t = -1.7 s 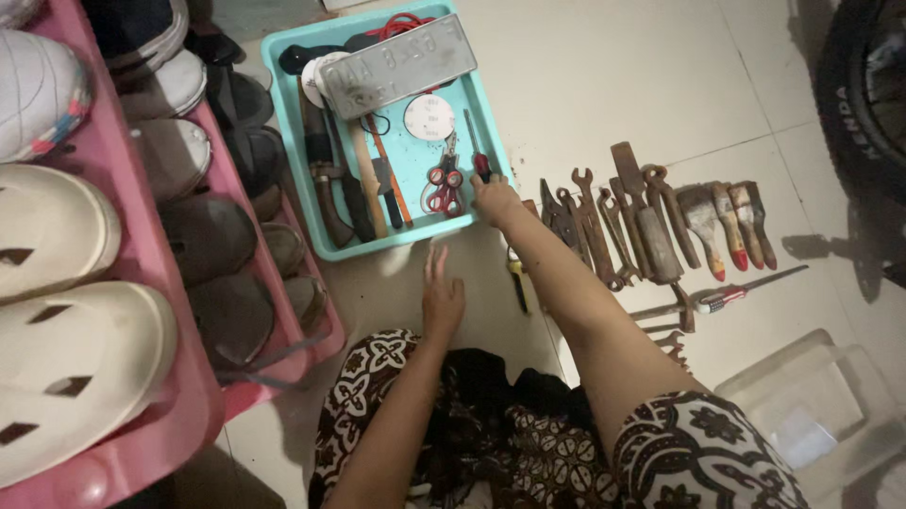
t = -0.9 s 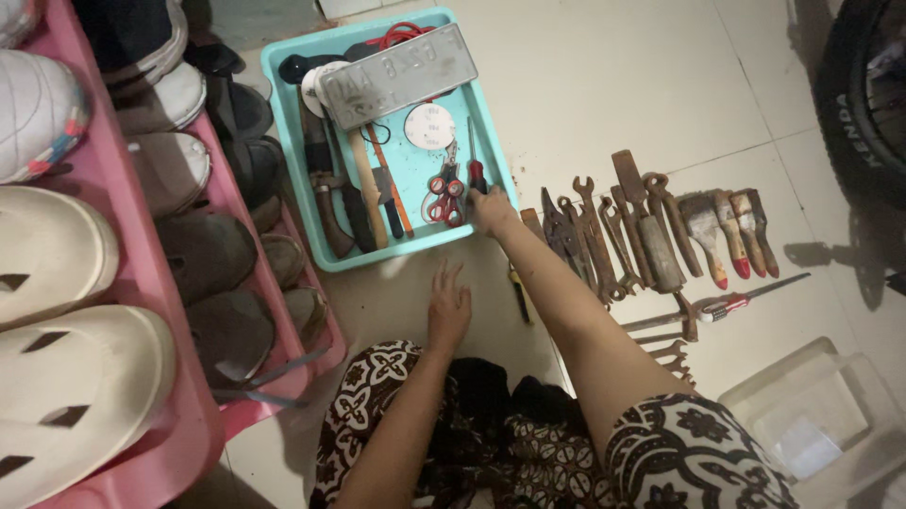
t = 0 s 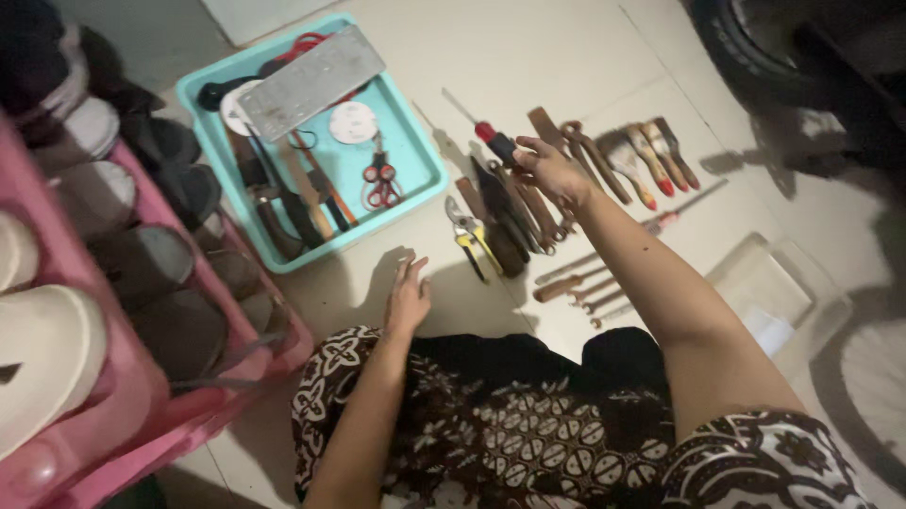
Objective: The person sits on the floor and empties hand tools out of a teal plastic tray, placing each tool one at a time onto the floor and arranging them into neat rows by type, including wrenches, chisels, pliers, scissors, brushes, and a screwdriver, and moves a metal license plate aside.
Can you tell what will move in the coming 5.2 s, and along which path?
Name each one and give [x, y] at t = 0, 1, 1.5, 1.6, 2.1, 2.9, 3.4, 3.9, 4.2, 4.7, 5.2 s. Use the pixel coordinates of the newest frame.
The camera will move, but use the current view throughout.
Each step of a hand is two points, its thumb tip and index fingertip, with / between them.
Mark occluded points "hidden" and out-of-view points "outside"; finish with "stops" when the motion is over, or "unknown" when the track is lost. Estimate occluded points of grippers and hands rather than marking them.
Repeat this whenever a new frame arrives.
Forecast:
red and black handled screwdriver: [484, 131] [702, 196] [691, 229] [689, 230] [680, 231] [678, 228] [680, 228] [676, 222] [663, 230] stops
left hand: [426, 280]/[424, 258] [449, 290]/[452, 275] [449, 294]/[450, 280] [446, 295]/[448, 281] [450, 296]/[452, 282] [449, 296]/[450, 282] [449, 295]/[449, 282] [447, 296]/[450, 280] [442, 291]/[443, 281] [402, 272]/[397, 252] [366, 264]/[335, 242]
right hand: [520, 154]/[516, 144] [674, 216]/[669, 212] [671, 241]/[665, 239] [669, 241]/[665, 241] [655, 249]/[653, 254] [657, 245]/[672, 237] [660, 245]/[674, 235] [664, 232]/[677, 221] [628, 196]/[641, 184] [470, 199]/[467, 184] [397, 223]/[389, 210]

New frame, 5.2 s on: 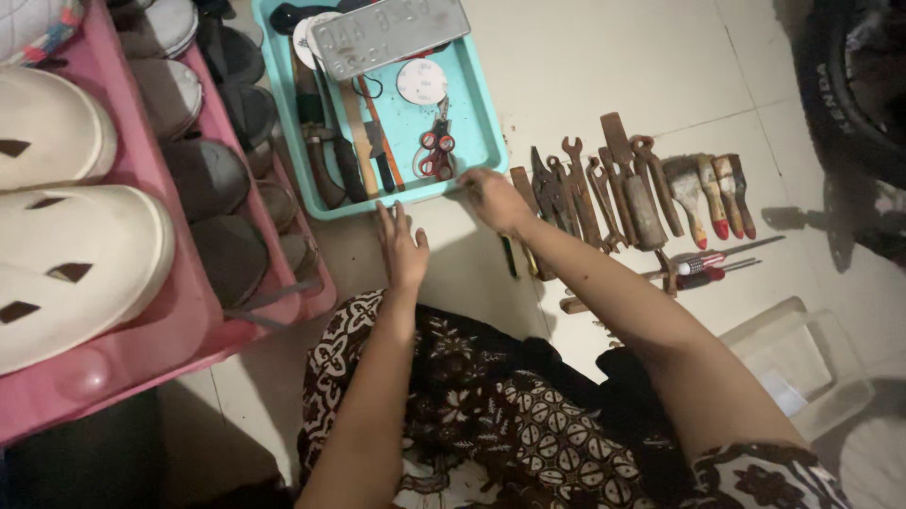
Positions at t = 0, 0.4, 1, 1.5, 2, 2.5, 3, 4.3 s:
orange hacksaw blade: [381, 131] [381, 131] [381, 131] [378, 126] [376, 123] [376, 123] [383, 115] [598, 148]
left hand: [421, 231]/[397, 201] [426, 231]/[388, 202] [435, 220]/[382, 197] [432, 224]/[377, 199] [433, 224]/[382, 199] [432, 229]/[386, 201] [425, 236]/[394, 197] [451, 256]/[443, 226]
right hand: [466, 197]/[462, 182] [416, 175]/[415, 167] [396, 177]/[405, 168] [412, 171]/[416, 168] [396, 175]/[414, 170] [387, 162]/[411, 171] [396, 142]/[402, 152] [623, 221]/[625, 220]

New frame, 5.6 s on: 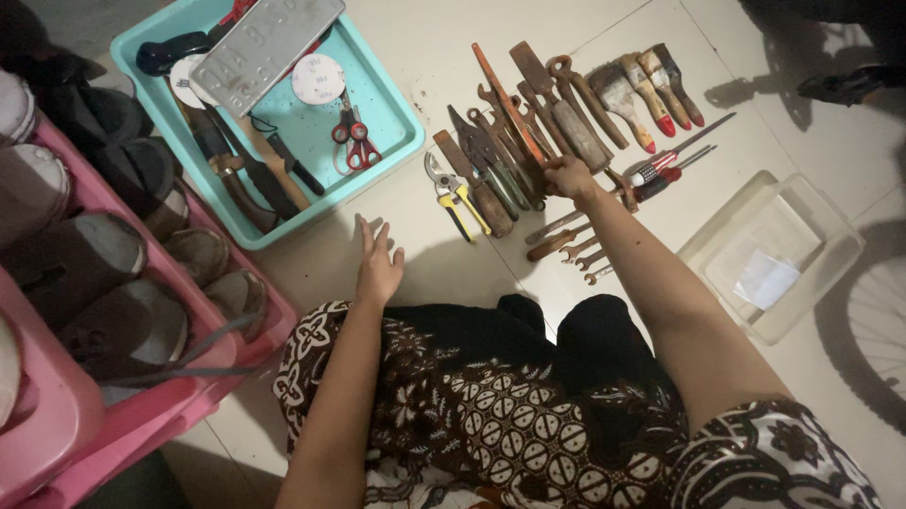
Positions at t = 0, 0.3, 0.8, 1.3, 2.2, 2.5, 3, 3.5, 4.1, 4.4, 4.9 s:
orange hacksaw blade: [510, 106] [510, 100] [507, 100] [499, 103] [501, 103] [498, 103] [498, 107] [501, 122] stops
left hand: [399, 250]/[386, 223] [400, 250]/[386, 223] [399, 251]/[386, 224] [399, 251]/[385, 223] [400, 252]/[387, 225] [398, 254]/[384, 227] [398, 253]/[386, 228] [356, 246]/[331, 221] [340, 243]/[310, 220] [355, 250]/[305, 221] [349, 250]/[313, 218]
right hand: [548, 174]/[545, 168] [546, 170]/[547, 164] [542, 175]/[542, 163] [530, 180]/[535, 159] [526, 179]/[535, 161] [525, 179]/[535, 161] [520, 175]/[522, 151] [441, 189]/[433, 172] [344, 234]/[326, 213] [330, 237]/[314, 211] [333, 236]/[321, 212]

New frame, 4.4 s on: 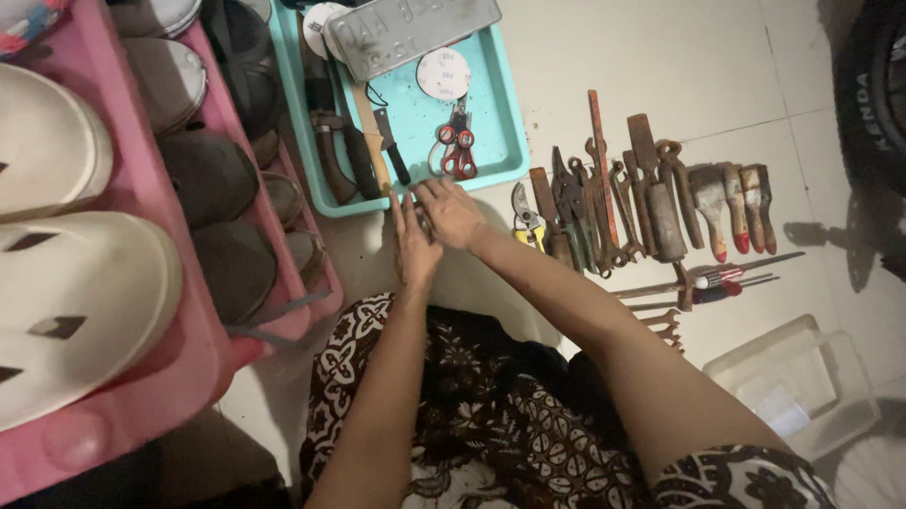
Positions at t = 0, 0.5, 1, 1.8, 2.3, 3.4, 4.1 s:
long black-handled knife: [351, 130] [351, 130] [351, 130] [370, 142] [370, 133] [511, 200] [712, 222]
left hand: [439, 236]/[405, 194] [430, 235]/[411, 194] [436, 226]/[398, 191] [430, 224]/[384, 204] [433, 228]/[396, 195] [479, 291]/[522, 253] [485, 285]/[522, 263]
right hand: [422, 217]/[416, 188] [425, 217]/[423, 191] [412, 205]/[409, 184] [383, 210]/[377, 194] [393, 191]/[396, 145] [552, 252]/[548, 233] [668, 264]/[679, 256]

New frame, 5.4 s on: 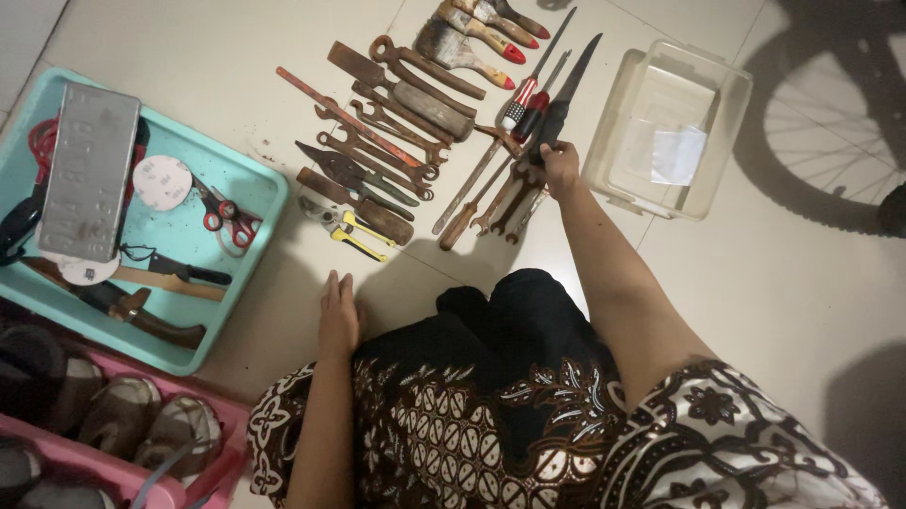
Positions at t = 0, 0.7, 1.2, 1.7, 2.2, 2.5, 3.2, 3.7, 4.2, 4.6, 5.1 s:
clear plastic container: [668, 130] [668, 130] [668, 130] [649, 169] [649, 210] [662, 235] [680, 247] stops
sheathed knife with curved wooden handle: [113, 301] [113, 301] [113, 301] [113, 301] [113, 301] [113, 301] [113, 301] [113, 301] [113, 301] [113, 301] [90, 296]
left hand: [359, 306]/[347, 276] [360, 306]/[346, 277] [364, 305]/[351, 276] [369, 300]/[356, 274] [499, 260]/[498, 215] [558, 282]/[564, 239] [426, 288]/[418, 252] [253, 334]/[210, 323] [219, 351]/[172, 357] [207, 348]/[183, 348] [185, 357]/[144, 361]
right hand: [543, 144]/[548, 143] [541, 144]/[559, 138] [587, 169]/[604, 145] [576, 199]/[586, 174] [585, 268]/[593, 227] [591, 267]/[605, 236] [451, 264]/[451, 231] [213, 334]/[219, 313] [204, 348]/[178, 341] [155, 347]/[148, 330] [126, 365]/[140, 338]

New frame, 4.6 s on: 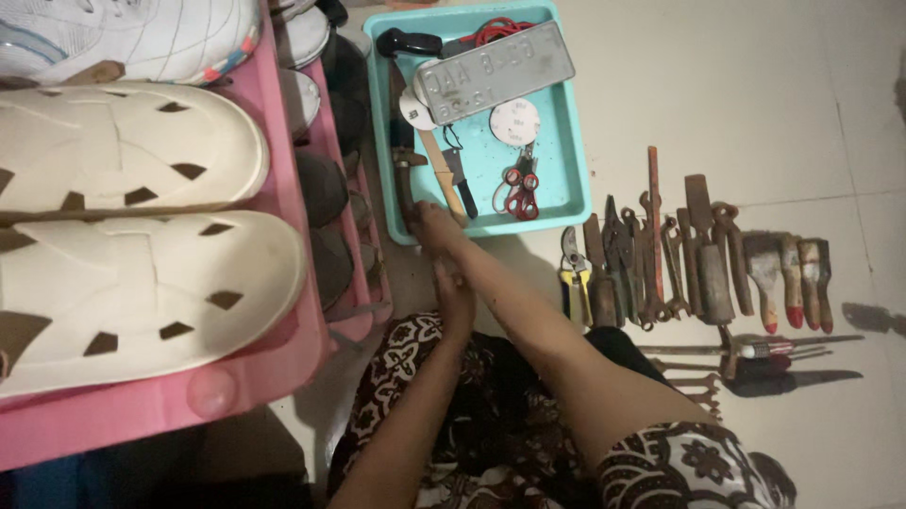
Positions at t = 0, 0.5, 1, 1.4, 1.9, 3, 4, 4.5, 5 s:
sheathed knife with curved wooden handle: [402, 150] [405, 151] [407, 148] [406, 168] [429, 169] [706, 264] [850, 406] [847, 395] [841, 394]
left hand: [467, 270]/[450, 251] [471, 268]/[449, 242] [471, 274]/[452, 246] [467, 276]/[447, 250] [474, 277]/[465, 255] [628, 357]/[654, 335] [588, 347]/[599, 334] [594, 348]/[601, 334] [596, 349]/[604, 334]
right hand: [415, 224]/[421, 210] [397, 218]/[411, 208] [398, 206]/[403, 214] [405, 226]/[412, 227] [451, 260]/[449, 243] [661, 350]/[663, 336] [790, 404]/[789, 405] [789, 397]/[784, 395] [769, 406]/[786, 408]

